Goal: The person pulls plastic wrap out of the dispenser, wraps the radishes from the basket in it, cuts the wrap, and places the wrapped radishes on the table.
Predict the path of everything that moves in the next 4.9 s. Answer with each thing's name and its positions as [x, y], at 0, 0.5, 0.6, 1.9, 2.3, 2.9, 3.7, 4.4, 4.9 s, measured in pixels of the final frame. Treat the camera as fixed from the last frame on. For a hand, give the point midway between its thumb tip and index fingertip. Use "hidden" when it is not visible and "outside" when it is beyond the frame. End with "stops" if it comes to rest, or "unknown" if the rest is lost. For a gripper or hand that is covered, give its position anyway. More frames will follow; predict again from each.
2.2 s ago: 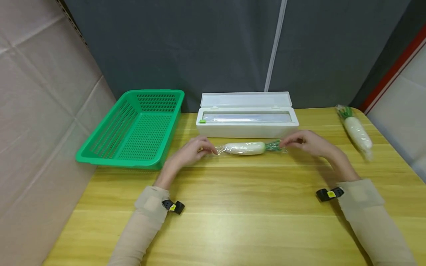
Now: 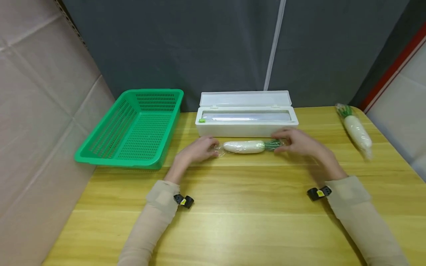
white radish with green leaves in plastic wrap: [248, 147] [247, 149] [246, 148] [255, 128] [252, 123] [253, 123] [252, 133] [249, 129] [249, 119]
left hand: [219, 150] [216, 152] [215, 151] [221, 139] [214, 128] [208, 128] [235, 141] [239, 142] [241, 138]
right hand: [274, 145] [275, 145] [275, 143] [295, 120] [295, 116] [297, 114] [293, 113] [295, 103] [270, 117]

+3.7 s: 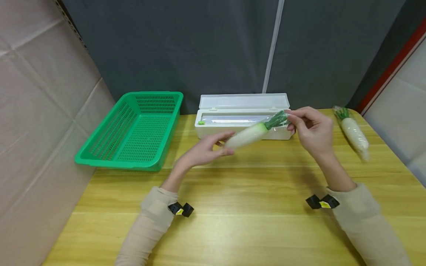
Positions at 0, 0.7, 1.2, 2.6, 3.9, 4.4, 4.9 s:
white radish with green leaves in plastic wrap: [251, 134] [248, 131] [247, 121] [267, 118] [289, 117] [301, 119] [310, 124]
left hand: [234, 142] [238, 143] [240, 140] [245, 135] [216, 131] [208, 131] [203, 132]
right hand: [290, 115] [292, 106] [268, 119] [268, 118] [291, 112] [303, 112] [311, 120]

